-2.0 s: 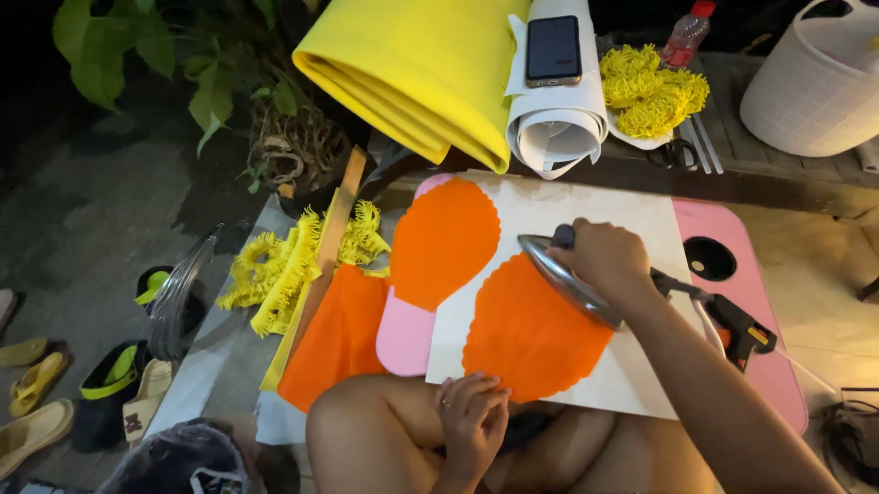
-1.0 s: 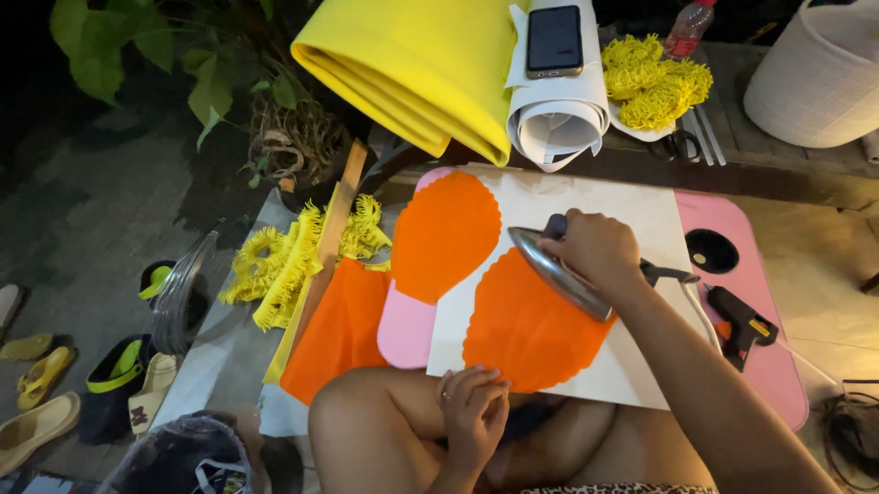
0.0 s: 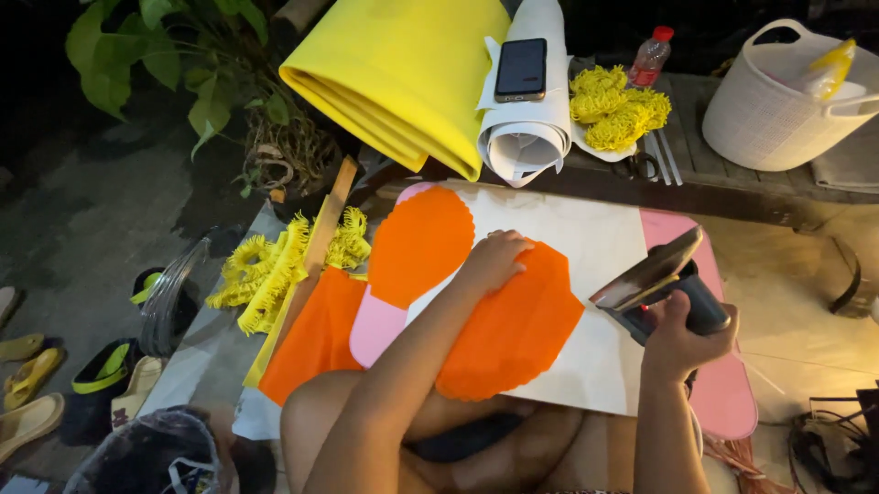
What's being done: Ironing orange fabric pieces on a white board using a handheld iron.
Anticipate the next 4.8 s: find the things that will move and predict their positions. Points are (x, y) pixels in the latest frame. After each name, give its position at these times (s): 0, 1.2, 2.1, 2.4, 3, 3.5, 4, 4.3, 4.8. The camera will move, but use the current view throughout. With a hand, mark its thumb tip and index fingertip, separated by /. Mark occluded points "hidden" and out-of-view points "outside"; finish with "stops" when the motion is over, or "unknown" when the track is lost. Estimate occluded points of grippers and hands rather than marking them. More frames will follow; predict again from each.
handheld electric iron: (659, 285) (674, 298) (675, 300) (655, 274) (489, 330) (530, 281) (491, 327) (507, 307) (544, 277)
orange scalloped fabric petal: (515, 322) (536, 237) (506, 318) (482, 318) stops
left hand: (517, 267)/(529, 248) (545, 189)/(546, 183) (471, 386)/(471, 380) (469, 388)/(474, 378) (465, 387)/(468, 375) (464, 388)/(466, 380) stops
right hand: (678, 290)/(698, 306) (707, 310)/(717, 321) (710, 311)/(721, 321) (673, 269)/(694, 276) (465, 319)/(499, 308) (507, 259)/(545, 247) (471, 320)/(502, 305) (486, 292)/(522, 282) (523, 253)/(557, 246)

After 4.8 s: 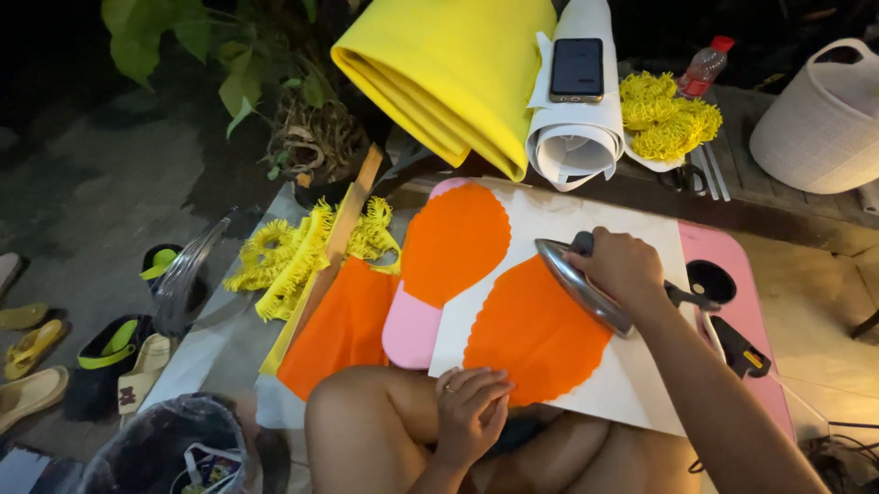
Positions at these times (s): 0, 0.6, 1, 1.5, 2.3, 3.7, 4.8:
handheld electric iron: (588, 283) (544, 317) (578, 286) (541, 337) (565, 302) (553, 311) (639, 243)
right hand: (568, 256)/(602, 251) (525, 302)/(561, 292) (555, 261)/(597, 254) (520, 324)/(554, 308) (547, 290)/(583, 274) (525, 311)/(553, 301) (643, 216)/(668, 227)

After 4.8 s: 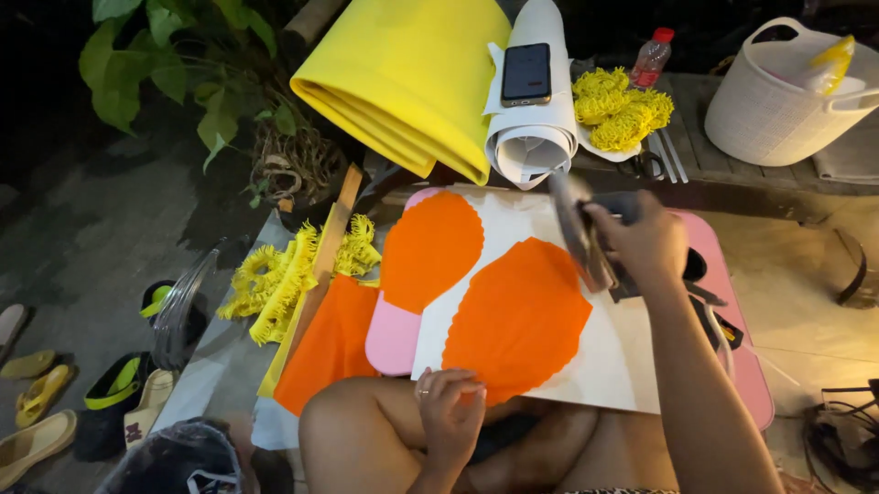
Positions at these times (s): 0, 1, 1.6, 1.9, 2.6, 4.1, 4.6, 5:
handheld electric iron: (593, 236) (660, 262) (663, 262) (659, 262) (657, 262) (544, 288) (550, 285) (559, 270)
orange scalloped fabric petal: (516, 318) (523, 317) (527, 323) (522, 315) (494, 327) stops
left hand: (483, 394)/(482, 391) (534, 242)/(535, 242) (511, 272)/(514, 259) (529, 402)/(527, 353) (502, 400)/(507, 386) (493, 406)/(499, 387) stops
right hand: (592, 210)/(620, 218) (688, 264)/(697, 267) (688, 263)/(699, 271) (685, 264)/(696, 271) (688, 261)/(697, 269) (523, 263)/(561, 260) (530, 258)/(566, 255) (540, 246)/(570, 238)

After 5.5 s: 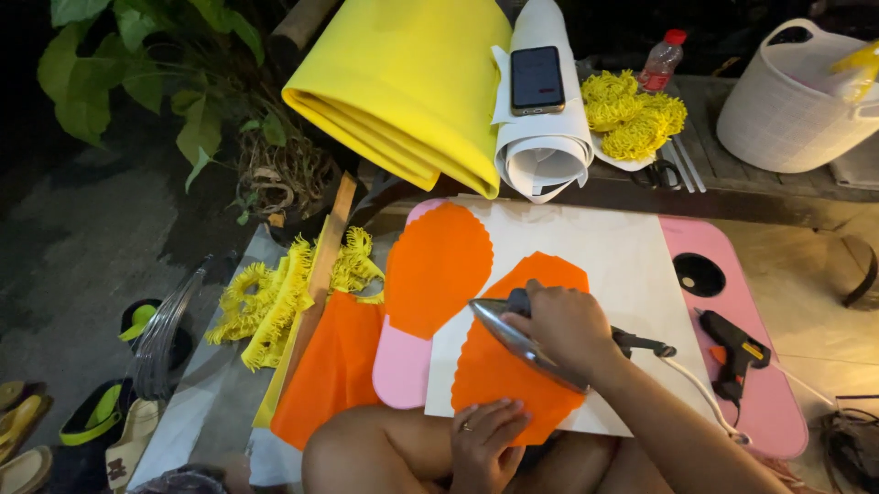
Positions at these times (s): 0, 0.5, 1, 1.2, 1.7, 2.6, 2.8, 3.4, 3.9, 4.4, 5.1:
handheld electric iron: (533, 336) (557, 298) (566, 292) (535, 339) (561, 299) (546, 332) (555, 306) (548, 345) (567, 291) (656, 246) (691, 275)
orange scalloped fabric petal: (516, 360) (516, 360) (516, 360) (516, 360) (516, 360) (516, 360) (516, 360) (516, 360) (516, 360) (516, 360) (535, 363)
left hand: (520, 439)/(529, 418) (519, 436)/(528, 416) (523, 437)/(528, 418) (521, 435)/(528, 420) (523, 439)/(530, 419) (526, 450)/(530, 427) (520, 441)/(529, 429) (519, 443)/(526, 428) (519, 440)/(526, 420) (520, 440)/(528, 426) (488, 364)/(486, 356)
right hand: (508, 317)/(541, 305) (535, 275)/(573, 266) (546, 273)/(576, 262) (512, 323)/(543, 309) (539, 275)/(576, 267) (522, 321)/(556, 303) (531, 287)/(565, 273) (526, 341)/(552, 316) (544, 268)/(578, 261) (679, 233)/(697, 235) (731, 276)/(734, 287)

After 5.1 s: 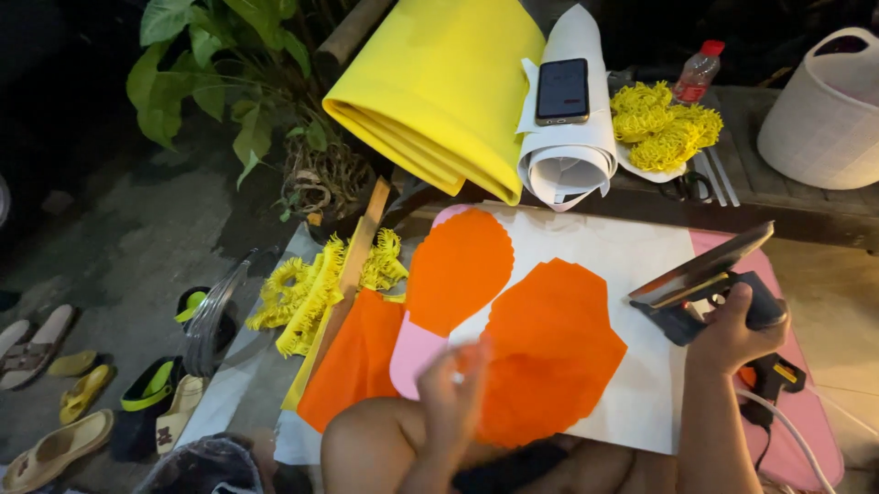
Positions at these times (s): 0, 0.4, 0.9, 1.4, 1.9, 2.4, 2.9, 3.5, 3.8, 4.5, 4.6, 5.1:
orange scalloped fabric petal: (529, 360) (460, 315) (454, 316) (457, 248) (463, 262) (462, 268) (451, 270) stops
orange scalloped fabric petal: (563, 329) (563, 329) (563, 329) (563, 329) (563, 329) (563, 329) (563, 329) (563, 329) (562, 346) (559, 337) (562, 321) (583, 309)
left hand: (483, 357)/(483, 351) (401, 325)/(400, 320) (398, 322)/(395, 318) (451, 199)/(438, 190) (434, 314)/(458, 302) (439, 330)/(455, 304) (490, 247)/(489, 224) (512, 254)/(516, 227) (579, 281)/(558, 264) (564, 247)/(555, 246) (570, 231)/(562, 229) (536, 362)/(539, 346)
right hand: (746, 288)/(751, 300) (743, 294)/(750, 303) (747, 292)/(751, 306) (746, 296)/(749, 305) (747, 298)/(750, 304) (747, 299)/(751, 304) (742, 302)/(746, 307) (739, 299)/(745, 311) (738, 298)/(740, 309) (734, 300)/(740, 312) stops

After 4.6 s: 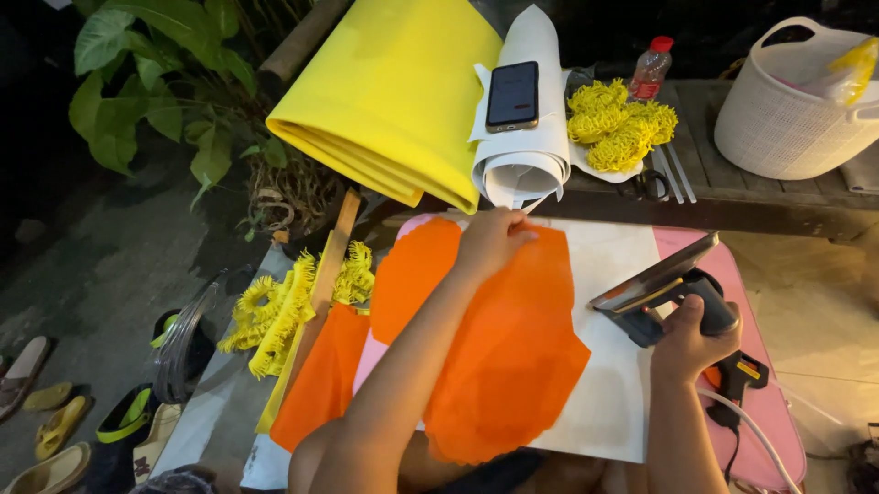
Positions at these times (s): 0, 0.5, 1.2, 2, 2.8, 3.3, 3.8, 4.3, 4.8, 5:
handheld electric iron: (662, 291) (663, 292) (664, 295) (507, 347) (522, 319) (514, 330) (512, 341) (524, 330) (521, 343) (539, 325)
orange scalloped fabric petal: (511, 336) (524, 325) (508, 365) (485, 376) stops
left hand: (531, 237)/(524, 235) (493, 377)/(495, 361) (466, 442)/(469, 420) (464, 451)/(468, 427) (461, 451)/(463, 433) stops
right hand: (696, 299)/(702, 310) (697, 302)/(702, 311) (694, 302)/(708, 304) (490, 337)/(518, 320) (505, 299)/(542, 284) (497, 318)/(526, 301) (494, 323)/(532, 307) (506, 317)/(540, 296) (500, 324)/(538, 307) (519, 302)/(555, 291)

